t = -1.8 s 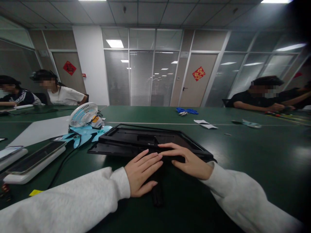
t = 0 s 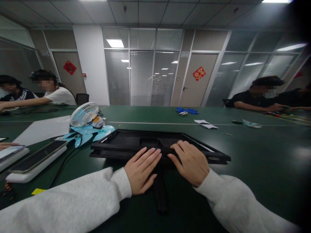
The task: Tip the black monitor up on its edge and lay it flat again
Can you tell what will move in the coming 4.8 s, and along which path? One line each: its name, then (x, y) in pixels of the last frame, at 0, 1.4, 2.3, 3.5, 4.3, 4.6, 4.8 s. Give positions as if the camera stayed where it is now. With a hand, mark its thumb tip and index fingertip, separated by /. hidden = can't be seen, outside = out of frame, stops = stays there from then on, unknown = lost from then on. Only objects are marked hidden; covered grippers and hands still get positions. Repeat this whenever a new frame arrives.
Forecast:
right hand: (169, 154)/(172, 151) (174, 150)/(171, 146) (171, 154)/(169, 150) (170, 158)/(169, 153) (169, 164)/(164, 151) (167, 165)/(161, 150) (167, 164)/(160, 150)

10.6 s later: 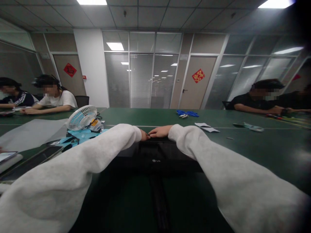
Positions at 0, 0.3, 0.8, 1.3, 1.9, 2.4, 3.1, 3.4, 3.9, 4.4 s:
black LG monitor casing with stand: (155, 150) (155, 153) (150, 153) (150, 155) (181, 143) (219, 143) (215, 141) stops
left hand: (150, 140)/(149, 137) (158, 161)/(151, 161) (154, 194)/(154, 165) outside/(171, 204) (159, 211)/(163, 186) (157, 213)/(163, 191) (157, 215)/(162, 192) stops
right hand: (150, 139)/(148, 137) (156, 172)/(151, 161) (158, 175)/(146, 159) (161, 174)/(159, 161) (176, 150)/(179, 142) (205, 143)/(212, 144) unknown

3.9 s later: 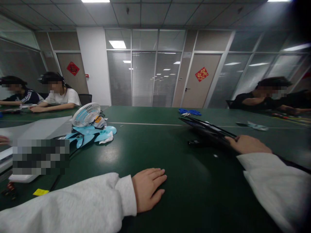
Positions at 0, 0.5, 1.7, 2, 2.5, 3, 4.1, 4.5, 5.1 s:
black LG monitor casing with stand: (217, 135) (218, 135) (204, 135) (179, 134) (153, 141) (153, 143) (155, 144) stops
left hand: (164, 194)/(169, 177) (164, 194)/(169, 177) (166, 196)/(171, 178) (169, 194)/(179, 181) (178, 212)/(183, 197) (174, 219)/(180, 206) (171, 227)/(172, 211) (170, 207)/(181, 183) (172, 201)/(177, 165)
right hand: (226, 136)/(235, 144) (218, 138)/(227, 136) (202, 144)/(197, 137) (184, 148)/(177, 141) (177, 161)/(163, 155) (179, 163)/(163, 157) (177, 156)/(172, 148) (174, 159)/(177, 148) (176, 160)/(179, 150)

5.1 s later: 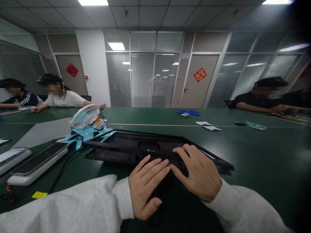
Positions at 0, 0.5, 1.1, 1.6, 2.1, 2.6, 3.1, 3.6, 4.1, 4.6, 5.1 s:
right hand: (171, 164)/(174, 154) (173, 162)/(175, 153) (175, 158)/(180, 154) (178, 157)/(177, 149) (179, 155)/(176, 151) (179, 156)/(174, 149) (182, 153)/(177, 148) (182, 153)/(177, 150) (178, 157)/(177, 149) stops

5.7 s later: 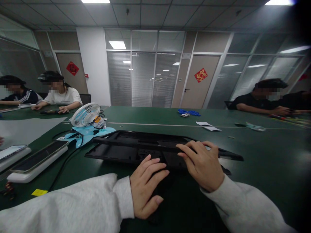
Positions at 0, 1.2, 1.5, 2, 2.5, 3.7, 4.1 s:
left hand: (163, 201)/(169, 173) (167, 200)/(174, 176) (167, 200)/(175, 177) (168, 199)/(176, 179) (167, 198)/(175, 179) (156, 165)/(154, 152) (153, 163)/(154, 153)
right hand: (181, 152)/(177, 147) (178, 157)/(173, 151) (177, 157)/(172, 152) (175, 158)/(171, 152) (176, 159)/(172, 153) (179, 159)/(175, 153) (178, 161)/(175, 154)

